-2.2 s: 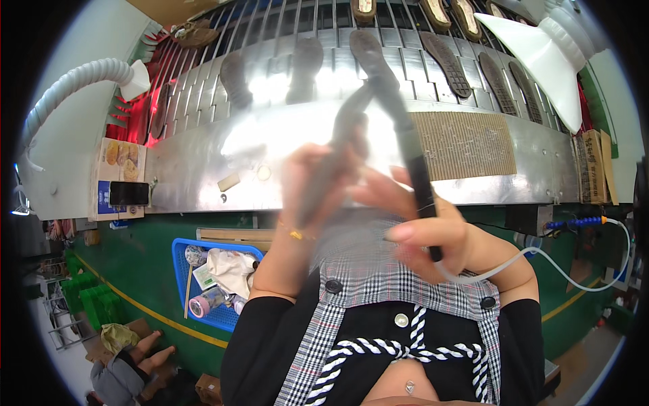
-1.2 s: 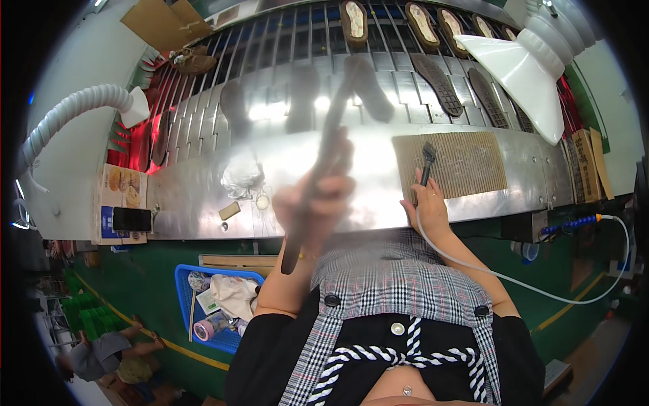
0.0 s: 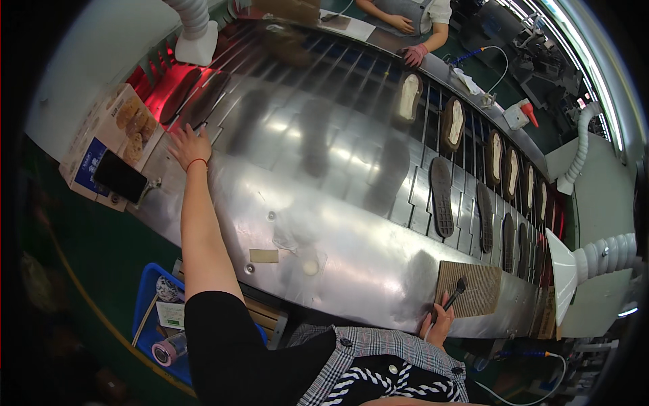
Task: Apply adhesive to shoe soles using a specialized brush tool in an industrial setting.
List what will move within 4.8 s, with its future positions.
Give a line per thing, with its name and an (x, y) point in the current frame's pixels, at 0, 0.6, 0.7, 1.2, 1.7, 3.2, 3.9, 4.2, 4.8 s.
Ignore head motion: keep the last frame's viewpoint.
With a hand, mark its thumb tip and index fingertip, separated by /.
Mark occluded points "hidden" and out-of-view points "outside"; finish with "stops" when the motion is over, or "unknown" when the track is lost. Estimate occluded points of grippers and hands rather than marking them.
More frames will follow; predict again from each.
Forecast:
black glue brush with hose: (453, 296) (447, 298) (447, 297) (454, 283) (470, 334) (444, 381) (462, 372) (477, 349) (493, 345)
dark brown rubber sole: (180, 95) (180, 95) (186, 92) (226, 121) (398, 255) (369, 240) (396, 281) (393, 282) (375, 279)
left hand: (202, 127)/(184, 124) (192, 123)/(177, 110) (195, 124)/(180, 112) (195, 176)/(222, 147) (418, 285)/(434, 247) (379, 267)/(442, 241) (423, 285)/(453, 293) (406, 264)/(458, 286) (376, 284)/(388, 274)
right hand: (430, 316)/(436, 306) (426, 318)/(432, 307) (425, 318)/(430, 307) (438, 307)/(443, 298) (476, 348)/(477, 327) (451, 387)/(451, 379) (472, 375)/(472, 368) (481, 372)/(480, 365) (506, 366)/(505, 352)

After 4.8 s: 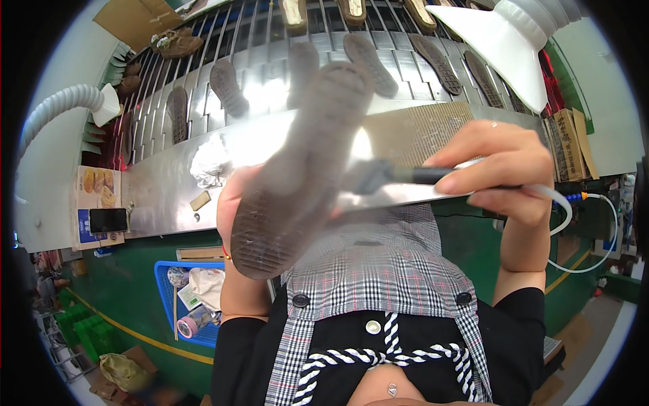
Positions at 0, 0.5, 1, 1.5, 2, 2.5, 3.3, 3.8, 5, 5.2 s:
black glue brush with hose: (411, 177) (379, 162) (379, 170) (364, 217) (352, 215) (344, 241) (366, 252) (396, 224) (418, 162) (417, 129)
dark brown rubber sole: (302, 173) (284, 171) (322, 157) (267, 124) (239, 124) (222, 132) (280, 136) (318, 160) (306, 171) (277, 157)
left hand: (245, 170)/(278, 158) (256, 151)/(294, 141) (302, 162)/(337, 141) (259, 151)/(281, 105) (229, 149)/(241, 97) (188, 162)/(207, 108) (221, 128)/(297, 100) (249, 138)/(321, 130) (225, 165)/(296, 149) (214, 153)/(263, 135)
right hand: (475, 214)/(448, 185) (428, 156)/(394, 149) (414, 165)/(390, 159) (377, 236)/(366, 208) (376, 245)/(357, 220) (375, 255)/(356, 237) (404, 267)/(379, 262) (438, 253)/(415, 240) (470, 182)/(450, 162) (441, 166)/(429, 147)

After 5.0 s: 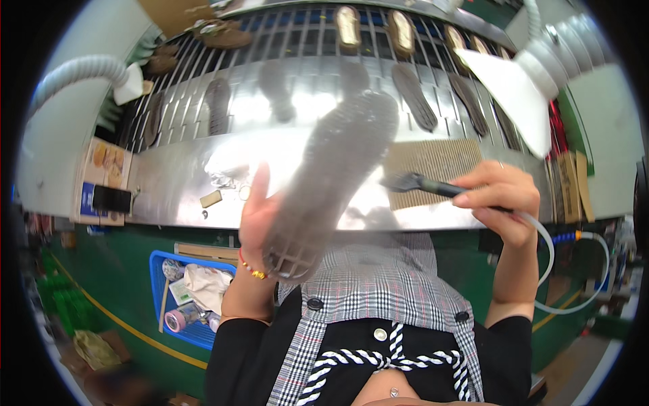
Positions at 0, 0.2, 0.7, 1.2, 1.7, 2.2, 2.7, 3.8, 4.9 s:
black glue brush with hose: (438, 188) (438, 160) (379, 169) (352, 146) (344, 142) (327, 149) (364, 186) (370, 247) (377, 260)
dark brown rubber sole: (328, 185) (303, 168) (196, 105) stops
dark brown rubber sole: (154, 119) (154, 119) (154, 119) (154, 119) (154, 115) (164, 189) (289, 156) (283, 204) (306, 192)
left hand: (258, 163)/(329, 161) (243, 151)/(294, 143) (158, 139)/(158, 152) (168, 132)/(154, 138) (160, 136)/(152, 136) (178, 197)/(194, 168) (274, 160)/(299, 129) (188, 163)/(226, 101) (273, 145)/(323, 135)
right hand: (479, 209)/(466, 190) (454, 196)/(445, 178) (376, 205)/(370, 192) (348, 187)/(340, 168) (342, 180)/(334, 163) (336, 185)/(324, 168) (396, 208)/(372, 178) (386, 283)/(369, 259) (406, 278)/(386, 266)

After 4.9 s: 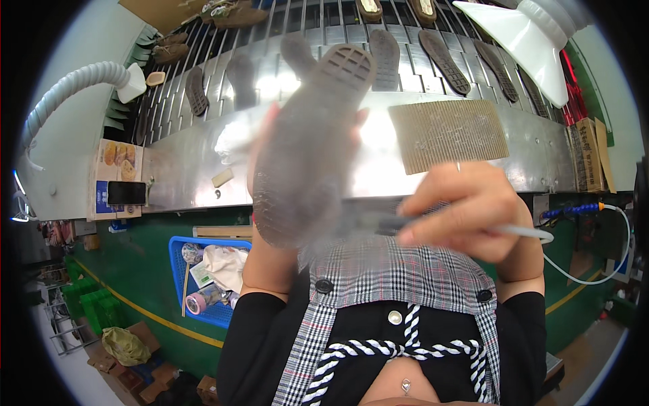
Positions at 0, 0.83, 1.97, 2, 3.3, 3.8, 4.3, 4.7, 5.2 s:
black glue brush with hose: (401, 222) (420, 146) (369, 182) (367, 185) (342, 219) (361, 223) (382, 203) (394, 191) (411, 165)
dark brown rubber sole: (309, 147) (320, 155) (291, 128) (285, 125) (231, 120) (275, 124) (313, 139) (323, 146) (322, 148)
left hand: (275, 108)/(329, 92) (265, 125)/(322, 119) (282, 138)/(310, 109) (281, 138)/(307, 105) (215, 132)/(238, 81) (246, 115)/(275, 85) (275, 118)/(321, 102) (281, 122)/(335, 108) (271, 136)/(328, 123)
right hand: (435, 242)/(411, 230) (465, 187)/(441, 165) (381, 198)/(363, 168) (379, 201)/(361, 170) (376, 237)/(353, 215) (392, 241)/(368, 231) (417, 236)/(394, 224) (433, 224)/(413, 209) (451, 202)/(430, 183)

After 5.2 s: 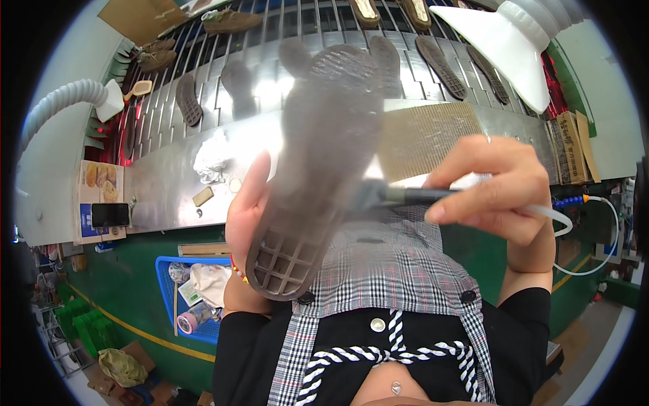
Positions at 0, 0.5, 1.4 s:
black glue brush with hose: (421, 196) (444, 197) (359, 130)
dark brown rubber sole: (316, 173) (315, 188) (233, 152)
left hand: (257, 159)/(322, 144) (242, 176)/(309, 162) (189, 126)/(224, 109)
right hand: (464, 235)/(442, 215) (483, 222)/(462, 207) (375, 165)/(359, 155)

